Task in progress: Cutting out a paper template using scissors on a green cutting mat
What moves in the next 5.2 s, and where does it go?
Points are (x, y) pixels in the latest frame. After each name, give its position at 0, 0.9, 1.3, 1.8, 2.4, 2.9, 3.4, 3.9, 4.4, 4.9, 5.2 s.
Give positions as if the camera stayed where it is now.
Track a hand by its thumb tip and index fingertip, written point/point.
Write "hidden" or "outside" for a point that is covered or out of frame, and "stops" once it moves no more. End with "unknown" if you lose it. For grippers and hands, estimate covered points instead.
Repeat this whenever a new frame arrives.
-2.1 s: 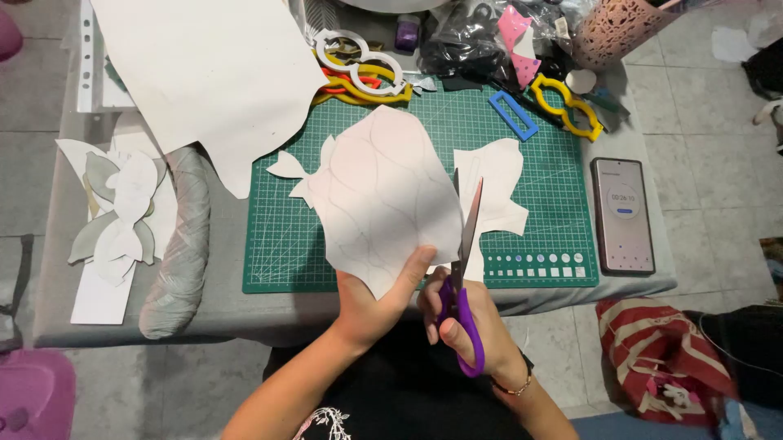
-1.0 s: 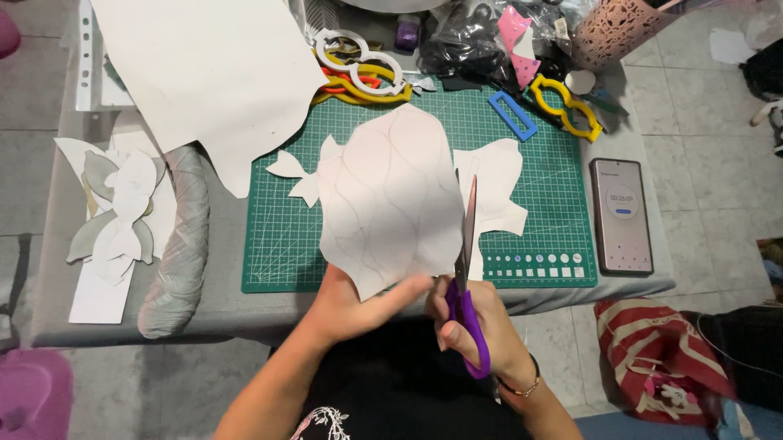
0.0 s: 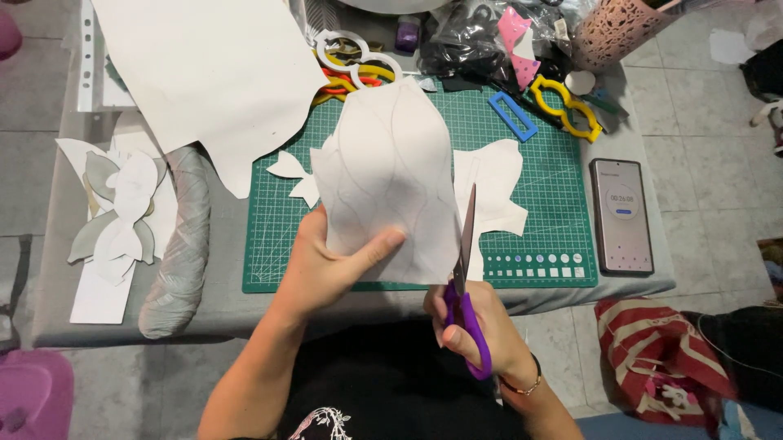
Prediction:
purple-handled scissors: (460, 281) (462, 283) (462, 285) (464, 285) (461, 289) (461, 287) (463, 283) (462, 279) (465, 278) (473, 264) (471, 260)
white sheet with traced bow outlines: (389, 183) (397, 189) (407, 194) (408, 197) (415, 205) (416, 207) (422, 209) (424, 212) (428, 211) (427, 228) (425, 227)
left hand: (397, 237)/(387, 216) (395, 237)/(384, 216) (400, 242)/(390, 219) (394, 245)/(394, 202) (419, 234)/(409, 199) (420, 231)/(412, 192) (422, 235)/(412, 195) (425, 236)/(414, 203) (430, 236)/(420, 201) (436, 249)/(418, 229) (435, 248)/(420, 223)
right hand: (446, 332)/(449, 325) (448, 337)/(451, 329) (454, 341)/(453, 330) (451, 339)/(456, 332) (450, 341)/(455, 334) (458, 348)/(461, 333) (458, 339)/(466, 330) (461, 338)/(468, 323) (456, 335)/(469, 325) (437, 332)/(426, 270) (436, 316)/(462, 314)

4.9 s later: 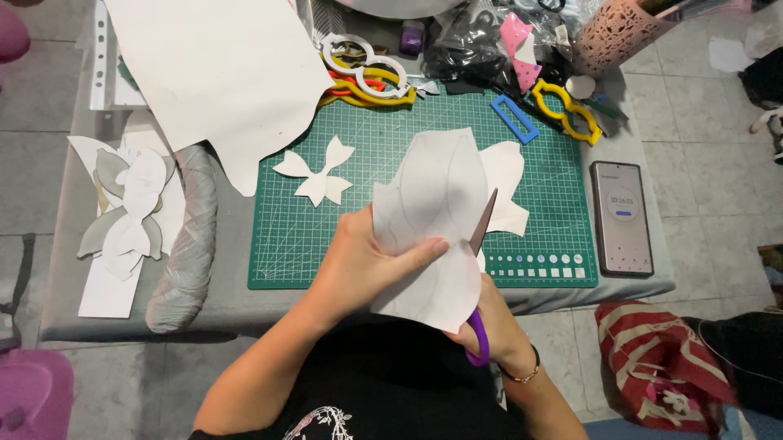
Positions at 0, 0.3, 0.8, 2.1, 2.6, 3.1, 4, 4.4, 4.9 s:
purple-handled scissors: (475, 263) (473, 259) (471, 255) (475, 241) (476, 244) (471, 258) (467, 262) stops
white sheet with traced bow outlines: (431, 226) (429, 225) (425, 223) (438, 243) (438, 251) (426, 241) (420, 257) (415, 259) (412, 270)
left hand: (439, 246)/(422, 228) (438, 245)/(423, 222) (434, 246)/(420, 226) (439, 221)/(397, 253) (431, 230)/(423, 241) (429, 221)/(408, 236) (431, 230)/(394, 252) (429, 233)/(392, 253) (426, 245)/(398, 262)
right hand: (440, 328)/(428, 269) (438, 315)/(464, 313) (437, 317)/(462, 317) (446, 311)/(457, 315) (438, 299)/(459, 305) (441, 301)/(467, 308) (445, 306)/(456, 300) (446, 312)/(462, 302) (451, 310)/(454, 306)

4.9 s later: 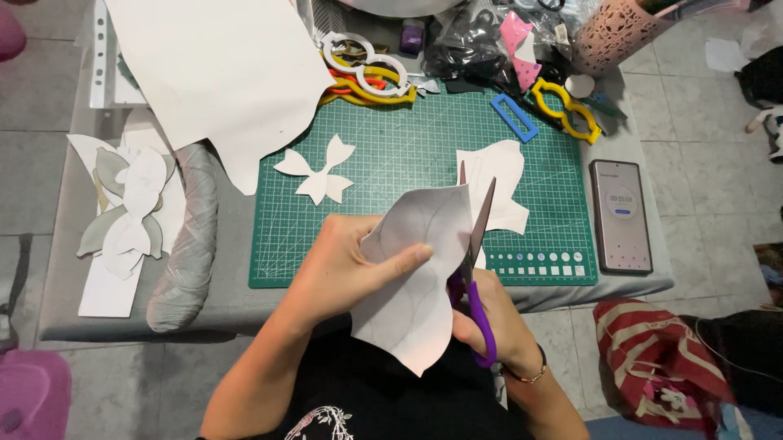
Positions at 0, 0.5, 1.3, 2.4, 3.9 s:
purple-handled scissors: (467, 271) (467, 271) (466, 270) (464, 276) (477, 252)
white sheet with traced bow outlines: (411, 276) (407, 265) (403, 265) (396, 279) (421, 299)
left hand: (425, 251)/(397, 268) (425, 246)/(387, 260) (429, 235)/(379, 253) (432, 240)/(378, 257) (445, 242)/(435, 261)
right hand: (450, 317)/(453, 310) (439, 309)/(456, 317) (439, 308)/(459, 315) (443, 318)/(458, 314) (448, 307)/(470, 309)

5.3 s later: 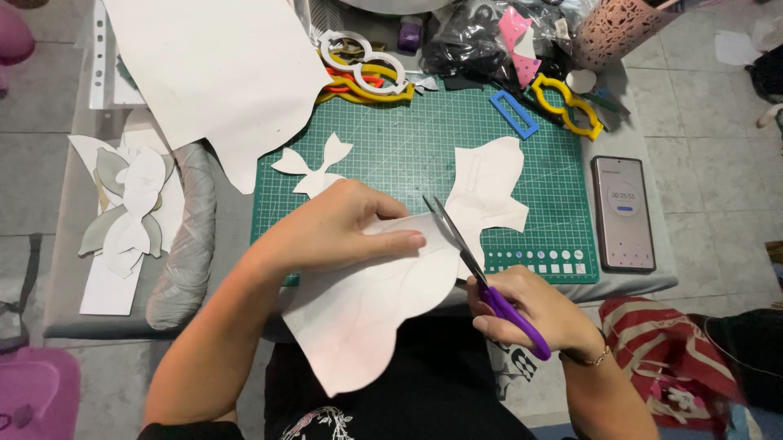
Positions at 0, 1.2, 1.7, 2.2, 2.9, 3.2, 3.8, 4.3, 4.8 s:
purple-handled scissors: (480, 279) (456, 282) stops
white sheet with traced bow outlines: (371, 297) (433, 188) (440, 196) (441, 199) (439, 192) (439, 193) (442, 194) stops
left hand: (416, 241)/(410, 243) (434, 220)/(432, 231) (434, 234)/(433, 253) (434, 235)/(432, 254) (439, 233)/(434, 244) (438, 234)/(433, 247) (439, 233)/(439, 245) (437, 233)/(430, 254) (441, 237)/(428, 261)
right hand: (469, 321)/(495, 321) (430, 315)/(451, 319) (437, 318)/(450, 308) (437, 316)/(458, 312) (424, 315)/(436, 306) (426, 314)/(439, 310) (428, 314)/(441, 309) (428, 313)/(446, 317) (430, 313)/(443, 309)

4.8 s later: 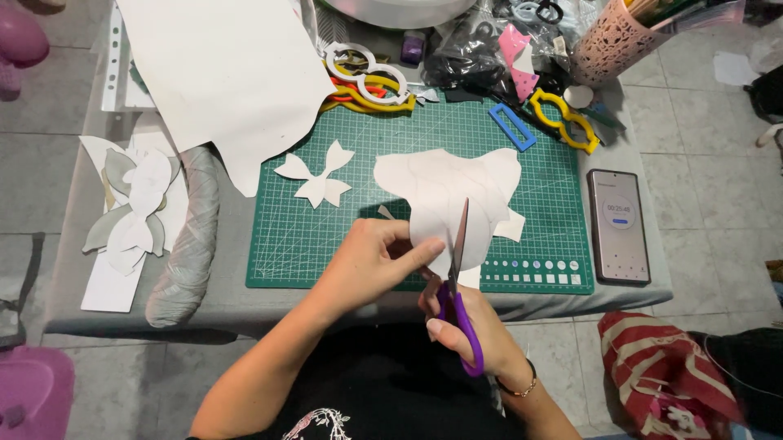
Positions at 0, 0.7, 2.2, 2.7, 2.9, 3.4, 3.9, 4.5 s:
white sheet with traced bow outlines: (448, 204) (448, 210) (453, 227) (451, 238) (451, 236) (454, 235) (455, 239) (456, 248)
left hand: (440, 246)/(427, 269) (435, 242)/(422, 267) (434, 251)/(399, 273) (430, 250)/(415, 269) (429, 253)/(404, 273) (430, 257)/(411, 277) (427, 253)/(428, 266) (430, 262)/(429, 275)
right hand: (428, 321)/(441, 317) (426, 324)/(444, 327) (430, 329)/(455, 336) (425, 327)/(434, 334) (425, 330)/(436, 334) (426, 335)/(448, 338) (427, 338)/(452, 344) (434, 337)/(456, 340)

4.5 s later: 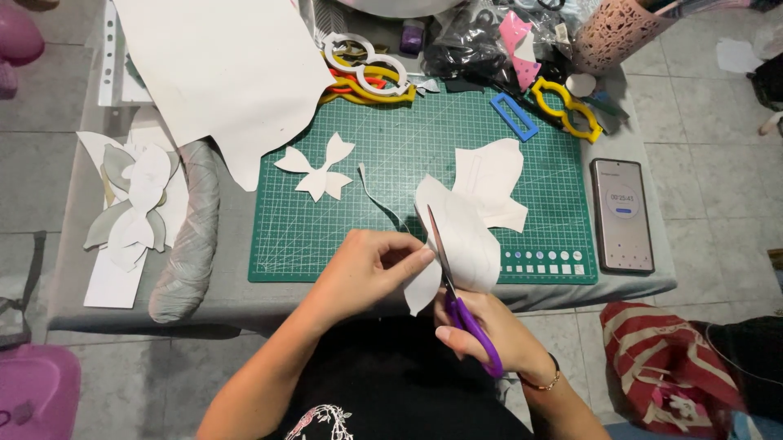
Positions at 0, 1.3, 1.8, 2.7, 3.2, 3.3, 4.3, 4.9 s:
white sheet with traced bow outlines: (456, 241) (459, 240) (442, 254) (442, 241) (447, 237) (447, 237) (454, 222) (460, 222)
left hand: (430, 256)/(430, 268) (431, 250)/(429, 259) (431, 247)/(429, 250) (431, 261)/(427, 265) (430, 264)/(434, 263) (430, 264)/(434, 261) (435, 246)/(442, 246) (438, 248)/(445, 249)
right hand: (435, 330)/(458, 333) (431, 329)/(453, 332) (420, 338)/(432, 345) (415, 332)/(433, 333) (416, 333)/(425, 333) (422, 336)/(435, 346) (424, 330)/(437, 326) (425, 330)/(438, 329)

